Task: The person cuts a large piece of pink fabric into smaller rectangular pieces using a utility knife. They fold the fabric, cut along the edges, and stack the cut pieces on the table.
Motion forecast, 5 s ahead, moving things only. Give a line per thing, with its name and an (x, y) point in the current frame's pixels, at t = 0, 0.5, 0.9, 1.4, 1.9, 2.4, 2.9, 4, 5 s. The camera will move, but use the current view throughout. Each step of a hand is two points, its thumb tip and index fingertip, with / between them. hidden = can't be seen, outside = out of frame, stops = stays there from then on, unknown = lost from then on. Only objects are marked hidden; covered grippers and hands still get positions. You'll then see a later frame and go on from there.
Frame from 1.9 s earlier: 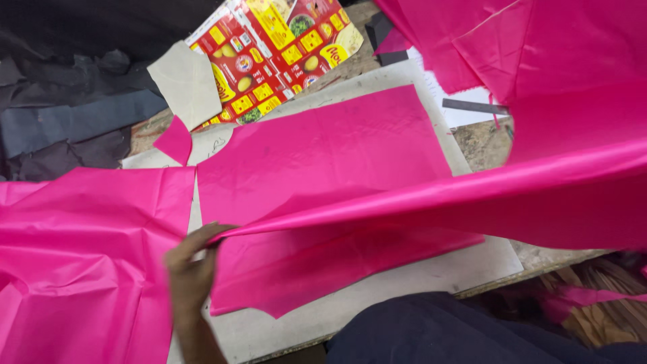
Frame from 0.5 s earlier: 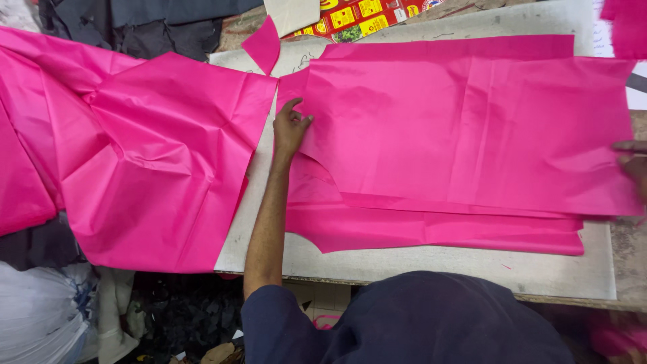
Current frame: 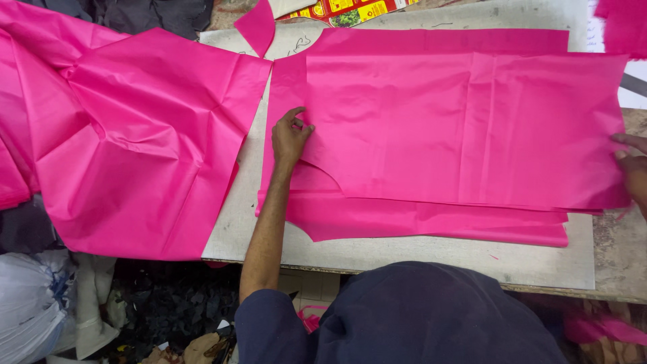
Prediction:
pink fabric panel with curved cutout: (460, 131) (457, 132) (440, 131) (438, 131) (425, 128) (434, 119) (503, 104) (548, 115) outside
left hand: (314, 127)/(304, 107) (313, 129)/(298, 117) (314, 134)/(299, 129) (310, 122)/(291, 114) (303, 124)/(301, 122) (311, 74)/(297, 60) (591, 69)/(609, 30) (592, 46)/(592, 34) outside
right hand: (612, 147)/(608, 135) (600, 161)/(618, 140) (587, 168)/(606, 149) (505, 209)/(521, 178) (485, 212)/(504, 181) (477, 221)/(492, 184) (471, 221)/(479, 182) (573, 253)/(560, 236) (642, 271)/outside

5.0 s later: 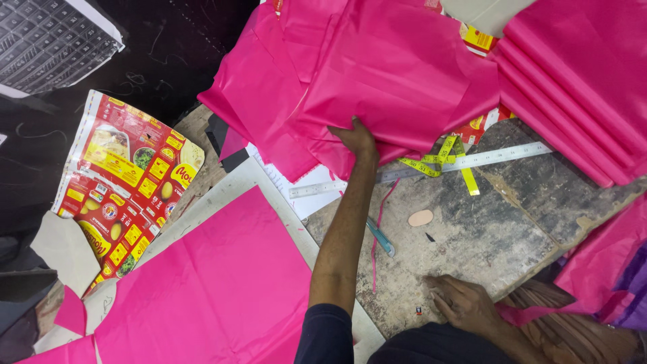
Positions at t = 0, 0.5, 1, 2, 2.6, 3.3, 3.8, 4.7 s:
wide pink fabric body panel: (212, 293) (212, 293) (227, 299) (255, 281) (256, 262) (247, 266) (257, 259) (239, 263)
left hand: (352, 109)/(322, 116) (328, 269)/(324, 251) outside (130, 359)/(132, 354) (131, 283)/(119, 283) (113, 279)/(109, 280) (110, 281)/(113, 278) (112, 324)/(100, 332)
right hand: (435, 298)/(430, 279) (434, 292)/(425, 274) (353, 352)/(329, 334) (281, 231)/(281, 223) (255, 194)/(258, 180) (238, 195)/(248, 191) (255, 222)/(253, 205) (234, 288)/(235, 251)

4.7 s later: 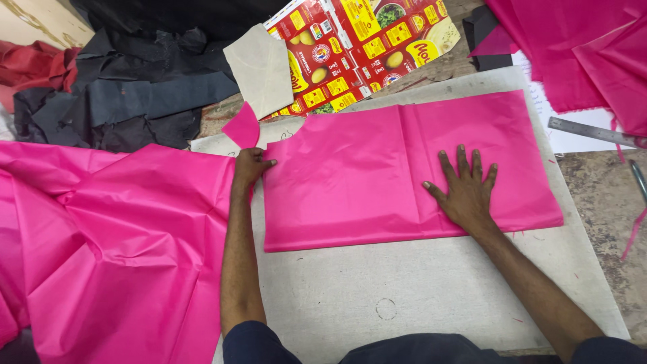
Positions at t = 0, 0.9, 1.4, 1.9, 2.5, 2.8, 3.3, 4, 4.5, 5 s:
pink fabric panel with curved cutout: (622, 71) (622, 71) (622, 71) (622, 71) (622, 71) (622, 71) (622, 71) outside outside (553, 148)
wide pink fabric body panel: (404, 172) (404, 175) (404, 174) (405, 174) (462, 145) (484, 166) (480, 163) (490, 85) stops
left hand: (280, 159)/(267, 160) (274, 155)/(265, 163) (272, 153)/(262, 159) (277, 222)/(272, 221) (489, 144)/(496, 111) (546, 187)/(545, 174) (463, 155)/(446, 135) (427, 160)/(402, 139) (514, 172)/(490, 149) (438, 138)/(428, 120)
right hand: (424, 186)/(442, 152) (425, 183)/(445, 151) (396, 260)/(398, 219) (394, 255)/(396, 219) (395, 251)/(405, 226) (396, 262)/(407, 226) (415, 269)/(413, 234) outside outside (492, 214)/(488, 170)

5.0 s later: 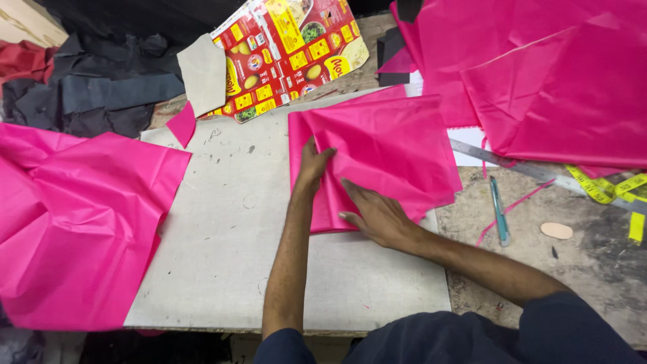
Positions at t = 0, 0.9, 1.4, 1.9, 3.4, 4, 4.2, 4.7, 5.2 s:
pink fabric panel with curved cutout: (379, 162) (380, 175) (380, 175) (380, 175) hidden hidden hidden hidden hidden
pink fabric sleeve piece: (581, 101) (618, 114) (452, 221) (451, 213) (346, 172) (356, 167) stops
rectangular pink fabric piece: hidden (554, 80) (554, 80) (554, 80) (554, 80) (612, 32) (610, 30) (637, 44) (638, 59)
left hand: (333, 146)/(328, 130) (383, 191)/(367, 158) (409, 228)/(392, 194) (392, 195)/(388, 193) (304, 145)/(268, 127) (335, 199)/(311, 173) (364, 197)/(344, 170) (441, 196)/(434, 171) (522, 154)/(525, 107)
right hand: (343, 215)/(348, 177) (569, 132)/(566, 106) (414, 289)/(413, 246) (440, 291)/(439, 260) (458, 200)/(459, 179) (624, 69)/outside (625, 57)/outside outside outside

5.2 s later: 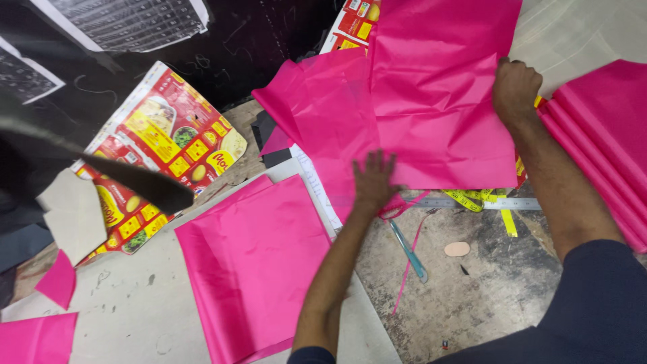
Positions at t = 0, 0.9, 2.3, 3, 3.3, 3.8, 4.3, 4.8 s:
rectangular pink fabric piece: (440, 101) (431, 132) (330, 240) (278, 243) (276, 248) stops
rectangular pink fabric piece: hidden (429, 100) (429, 100) (429, 100) (429, 100) (432, 83) (437, 49) (470, 191)
left hand: (404, 187)/(389, 149) (391, 126)/(362, 99) (308, 305)/(303, 297) (237, 348)/(234, 360) (281, 340)/(255, 344) (368, 294)/(351, 278) (356, 234)/(347, 223) (312, 208)/(304, 194)
right hand: (501, 67)/(506, 64) (387, 106)/(380, 101) (306, 174)/(286, 174) (304, 243)/(284, 235) (445, 108)/(461, 85) (471, 60)/(484, 65) outside (598, 111)/(589, 88)

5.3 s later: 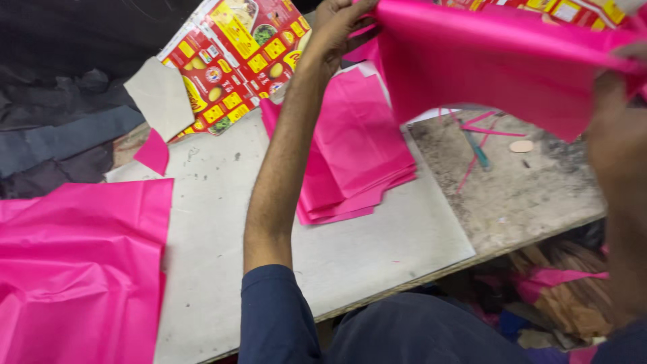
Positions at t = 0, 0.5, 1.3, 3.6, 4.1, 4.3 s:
rectangular pink fabric piece: (500, 66) (345, 140) (369, 138) outside outside outside
left hand: (371, 5)/(368, 13) (273, 112)/(245, 101) (329, 168)/(312, 145) outside unknown
right hand: (572, 88)/(582, 73) (332, 199)/(323, 187) (340, 205)/(335, 193) outside outside outside

